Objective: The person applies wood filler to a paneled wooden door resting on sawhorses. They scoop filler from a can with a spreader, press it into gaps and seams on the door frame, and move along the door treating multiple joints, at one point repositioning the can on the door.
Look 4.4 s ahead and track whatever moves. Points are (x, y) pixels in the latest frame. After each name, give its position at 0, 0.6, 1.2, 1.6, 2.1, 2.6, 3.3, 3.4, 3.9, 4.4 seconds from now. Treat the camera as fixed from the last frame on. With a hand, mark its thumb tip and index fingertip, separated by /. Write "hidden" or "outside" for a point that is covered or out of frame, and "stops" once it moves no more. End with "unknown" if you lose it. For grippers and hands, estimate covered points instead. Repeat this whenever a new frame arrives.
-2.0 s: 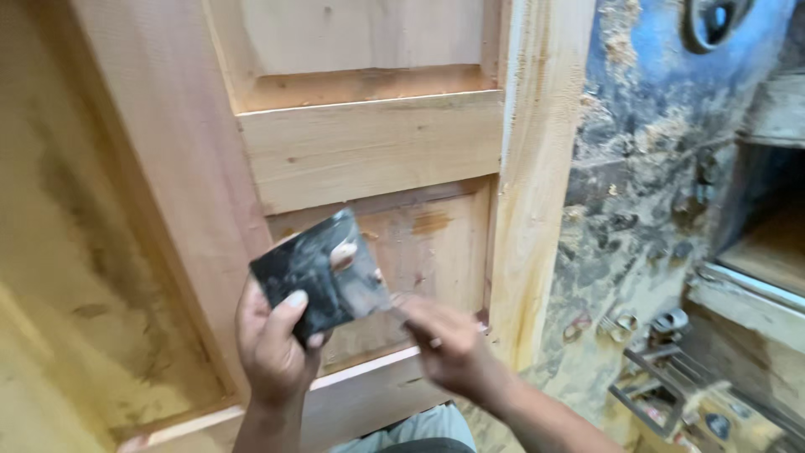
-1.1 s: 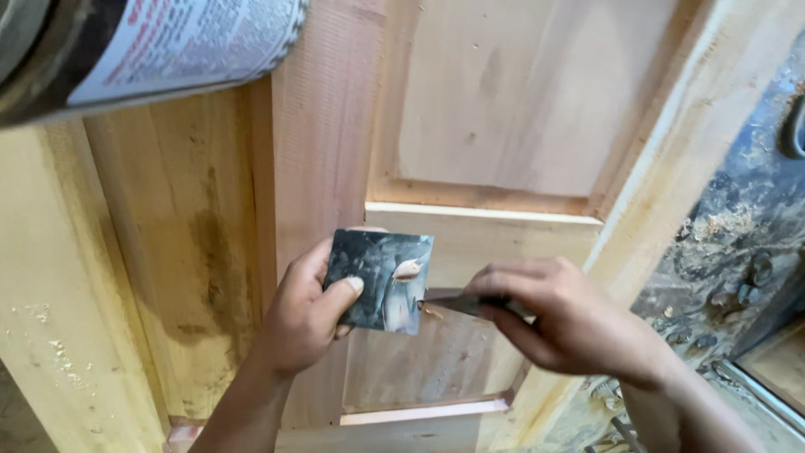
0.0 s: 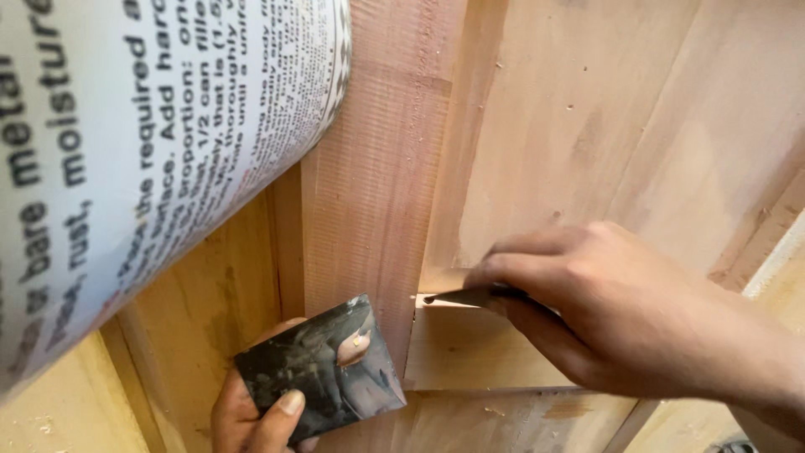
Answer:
dark filler-smeared metal scraper plate: (322, 370) (340, 357) (342, 353) (349, 350) (396, 366) (321, 337) (323, 351) (323, 351) (324, 357) (312, 348)
thin metal filler spreader: (478, 297) (458, 311) (464, 310) (475, 340) (504, 389) (508, 306) (484, 302) (474, 307) (468, 320) (478, 358)
left hand: (296, 398)/(297, 331) (314, 387)/(320, 321) (313, 382)/(320, 319) (322, 376)/(327, 314) (363, 368)/(390, 317) (295, 376)/(291, 312) (310, 391)/(298, 325) (309, 393)/(294, 327) (313, 397)/(313, 331) (298, 391)/(285, 332)
right hand: (498, 308)/(477, 290) (497, 333)/(462, 304) (513, 321)/(481, 307) (498, 338)/(483, 319) (535, 448)/(488, 393) (539, 319)/(507, 298) (507, 307)/(489, 294) (499, 308)/(483, 294) (497, 335)/(472, 317) (518, 359)/(484, 344)

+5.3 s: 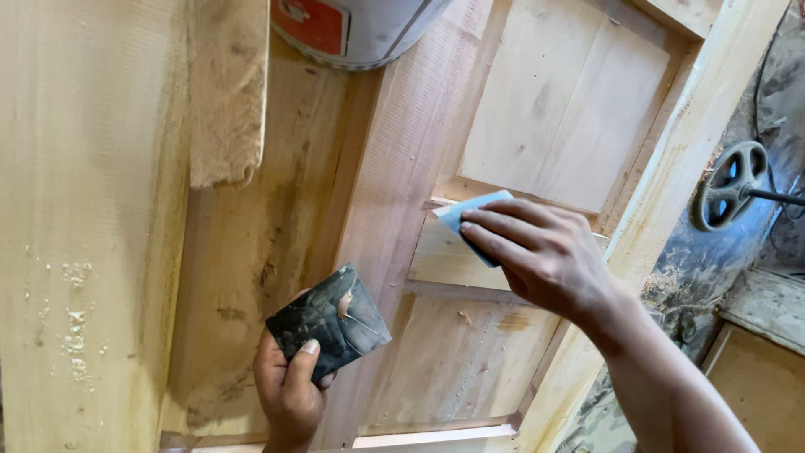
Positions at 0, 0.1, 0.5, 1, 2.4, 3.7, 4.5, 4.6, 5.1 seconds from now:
dark filler-smeared metal scraper plate: (328, 323) (331, 325) (392, 331) (460, 411) (750, 315) (536, 448) outside outside outside
thin metal filler spreader: (478, 225) (464, 213) (506, 306) outside outside (613, 331) outside outside outside
left hand: (312, 345)/(314, 305) (315, 347)/(316, 308) (374, 347)/(378, 320) (438, 421)/(446, 389) (737, 329)/(725, 306) outside/(509, 445) outside outside outside
right hand: (490, 232)/(460, 223) (475, 233)/(449, 217) (523, 310)/(492, 298) outside outside (622, 330)/(600, 316) outside outside outside

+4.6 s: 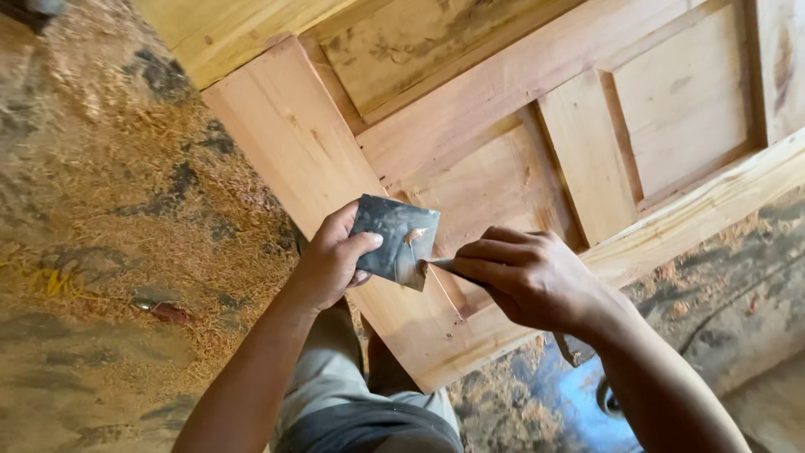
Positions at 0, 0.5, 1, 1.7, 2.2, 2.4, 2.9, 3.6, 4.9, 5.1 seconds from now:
dark filler-smeared metal scraper plate: (395, 240) (270, 111) (277, 167) (282, 175) (284, 181) (285, 184) (286, 182) (284, 186) (289, 195) (294, 191)
thin metal filler spreader: (460, 267) (387, 152) (377, 145) (392, 169) (385, 145) (385, 148) (381, 155) (377, 151) (402, 186) (387, 181)
left hand: (376, 239)/(389, 221) (258, 120)/(267, 96) (257, 171)/(273, 151) (266, 180)/(280, 155) (266, 188)/(281, 161) (268, 192)/(282, 164) (268, 190)/(283, 164) (267, 193)/(280, 168) (273, 200)/(285, 174) (280, 198)/(289, 173)
right hand: (479, 278)/(448, 263) (400, 163)/(369, 143) (388, 139)/(374, 142) (408, 162)/(389, 161) (395, 145)/(383, 139) (399, 140)/(386, 146) (405, 130)/(386, 153) (390, 137)/(376, 145) (399, 196)/(389, 182) (382, 189)/(372, 180)

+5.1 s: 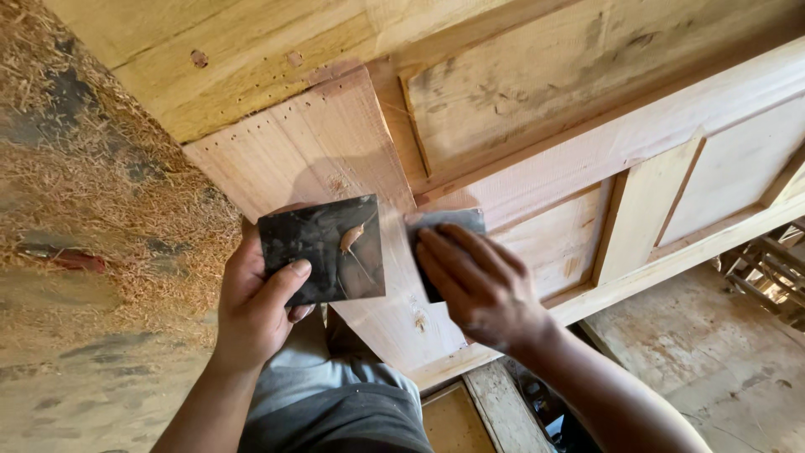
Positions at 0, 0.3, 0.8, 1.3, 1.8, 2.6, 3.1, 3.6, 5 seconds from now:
dark filler-smeared metal scraper plate: (322, 250) (330, 254) (311, 267) (332, 239) (447, 290) (137, 41) (99, 18) (111, 19) (123, 20)
thin metal filler spreader: (447, 252) (452, 246) (431, 263) (488, 248) (547, 372) (394, 244) (376, 130) (322, 159) (397, 132)
left hand: (305, 264)/(309, 217) (314, 268)/(320, 221) (292, 280)/(301, 236) (311, 243)/(328, 206) (431, 275)/(455, 264) (73, 65)/(67, 16) outside outside (43, 6)/outside
right hand: (439, 261)/(426, 245) (446, 252)/(425, 239) (429, 270)/(411, 247) (493, 271)/(489, 252) (544, 379)/(555, 358) (392, 246)/(398, 216) (375, 154)/(385, 114) (293, 170)/(308, 116) (402, 164)/(403, 121)

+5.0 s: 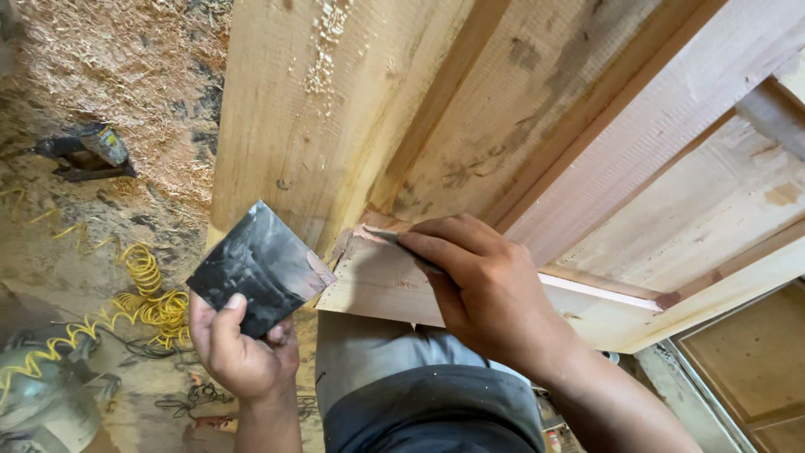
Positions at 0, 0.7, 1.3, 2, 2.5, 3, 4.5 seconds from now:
dark filler-smeared metal scraper plate: (260, 269) (289, 278) (285, 285) (277, 290) stops
thin metal filler spreader: (409, 248) (393, 258) (400, 277) (406, 253) (401, 255) (397, 248) (417, 280)
left hand: (235, 297)/(231, 262) (261, 304)/(259, 252) (254, 308)/(256, 256) (245, 314)/(250, 262) stops
right hand: (428, 266)/(408, 238) (416, 284)/(388, 246) (395, 309)/(377, 269) (425, 271)/(399, 245) (421, 269)/(397, 250) (420, 263)/(394, 237) (436, 290)/(412, 262)

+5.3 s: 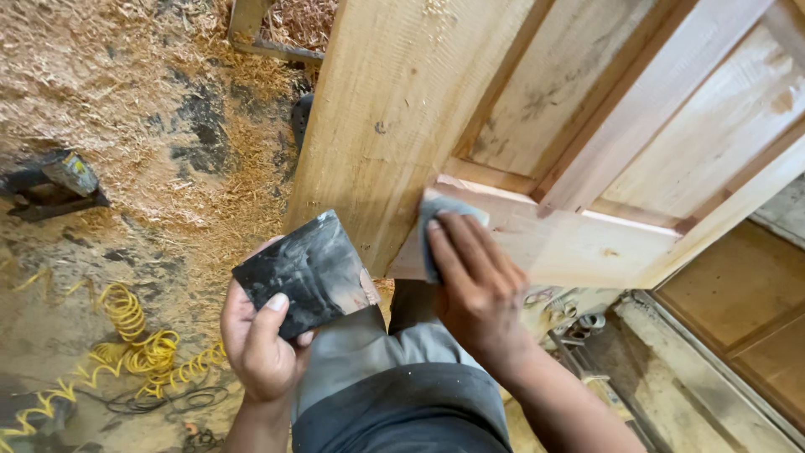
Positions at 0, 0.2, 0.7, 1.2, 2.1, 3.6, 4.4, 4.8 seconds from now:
dark filler-smeared metal scraper plate: (306, 274) (323, 268) (528, 322) (550, 323) (485, 320) (449, 267) (463, 257) (439, 256)
thin metal filler spreader: (449, 232) (461, 261) (597, 428) (557, 388) (569, 208) (560, 188) (585, 195) (566, 189)
left hand: (280, 298)/(278, 247) (302, 277)/(303, 233) (494, 328)/(529, 290) (539, 324)/(567, 303) (468, 333)/(473, 322) (429, 275)/(435, 262) (443, 262)/(451, 247) (420, 262)/(425, 246)
right hand: (457, 249)/(441, 221) (469, 275)/(463, 248) (577, 426)/(610, 413) (561, 413)/(568, 398) (577, 210)/(572, 192) (568, 213)/(560, 193) (590, 211)/(585, 188) (561, 214)/(568, 180)

